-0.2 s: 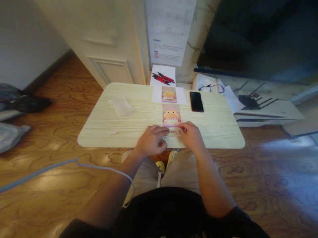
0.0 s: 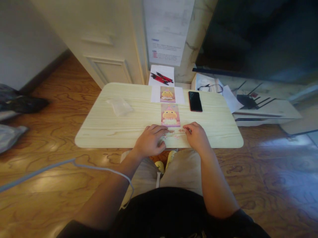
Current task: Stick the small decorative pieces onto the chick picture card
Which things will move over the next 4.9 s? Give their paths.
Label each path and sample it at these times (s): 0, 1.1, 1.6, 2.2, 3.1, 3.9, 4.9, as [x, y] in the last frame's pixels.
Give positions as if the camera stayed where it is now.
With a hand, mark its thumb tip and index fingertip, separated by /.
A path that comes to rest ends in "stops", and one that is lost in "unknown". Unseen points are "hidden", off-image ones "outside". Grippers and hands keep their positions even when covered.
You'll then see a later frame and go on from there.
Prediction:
small pink decorative sticker: [182, 131] hidden hidden [190, 130] hidden hidden hidden
left hand: [164, 143]/[171, 132] [167, 145]/[175, 133] [167, 145]/[175, 133] [164, 140]/[169, 127] [162, 135]/[163, 133] [165, 132]/[166, 132] [165, 132]/[166, 133]
right hand: [187, 130]/[183, 128] [178, 132]/[178, 131] [178, 132]/[177, 131] [194, 129]/[191, 127] [181, 134]/[179, 132] [179, 133]/[177, 130] [178, 133]/[178, 132]

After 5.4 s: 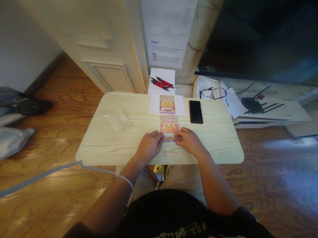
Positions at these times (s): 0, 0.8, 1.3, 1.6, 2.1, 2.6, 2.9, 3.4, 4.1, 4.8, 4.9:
left hand: [163, 139]/[164, 140] [161, 138]/[164, 133] [161, 139]/[164, 132] [162, 140]/[164, 132] [162, 141]/[164, 132] [163, 139]/[165, 138] [162, 137]/[163, 136] [161, 135]/[162, 133] [163, 135]/[163, 130] stops
right hand: [177, 139]/[176, 138] [180, 135]/[177, 135] [178, 135]/[174, 135] [178, 136]/[175, 135] [172, 137]/[170, 136] [170, 137]/[171, 135] [169, 137]/[171, 135] [176, 133]/[177, 133] [177, 136]/[178, 135] [174, 136]/[180, 135] [176, 134]/[181, 135]

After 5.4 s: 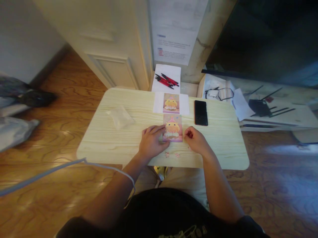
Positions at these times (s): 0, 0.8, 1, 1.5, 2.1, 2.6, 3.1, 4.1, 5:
right hand: [185, 136]/[186, 136] [185, 136]/[186, 136] [185, 136]/[186, 136] [185, 136]/[186, 136] [185, 136]/[186, 136] [185, 136]/[186, 136] [185, 136]/[186, 137] [185, 136]/[186, 136] [170, 137]/[167, 135]

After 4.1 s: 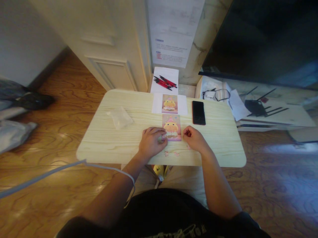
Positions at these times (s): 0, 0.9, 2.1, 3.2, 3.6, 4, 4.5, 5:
right hand: [184, 136]/[184, 136] [169, 137]/[166, 135] [167, 155]/[167, 151] [178, 132]/[175, 131] [177, 132]/[175, 131] [176, 132]/[174, 131] [177, 133]/[176, 132] [183, 131]/[180, 131]

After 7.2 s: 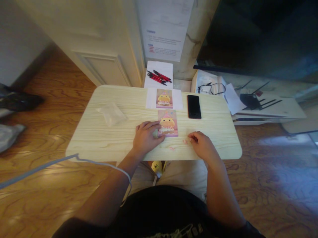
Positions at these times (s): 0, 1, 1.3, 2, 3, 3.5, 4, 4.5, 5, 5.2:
small pink decorative sticker: [185, 141] [185, 140] [184, 140] [185, 139] [182, 136] [164, 131] stops
right hand: [192, 139]/[188, 137] [187, 143]/[184, 141] [186, 142]/[183, 141] [187, 141]/[185, 140] [184, 139]/[181, 136] [165, 133]/[164, 133] [166, 132]/[164, 132] [167, 132]/[164, 132] [166, 132]/[160, 132] [166, 133]/[162, 133]

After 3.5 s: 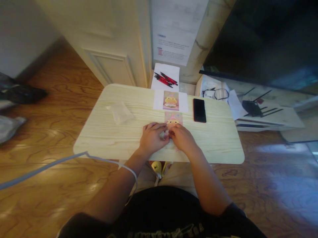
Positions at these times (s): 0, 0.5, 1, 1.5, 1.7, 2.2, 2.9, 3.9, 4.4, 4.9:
right hand: [171, 134]/[170, 134] [172, 133]/[170, 133] [173, 133]/[170, 133] [172, 134]/[167, 133] [172, 134]/[168, 134] [175, 130]/[168, 129] [179, 132]/[174, 129] [173, 134]/[170, 132] [173, 133]/[169, 133] [177, 131]/[174, 129]

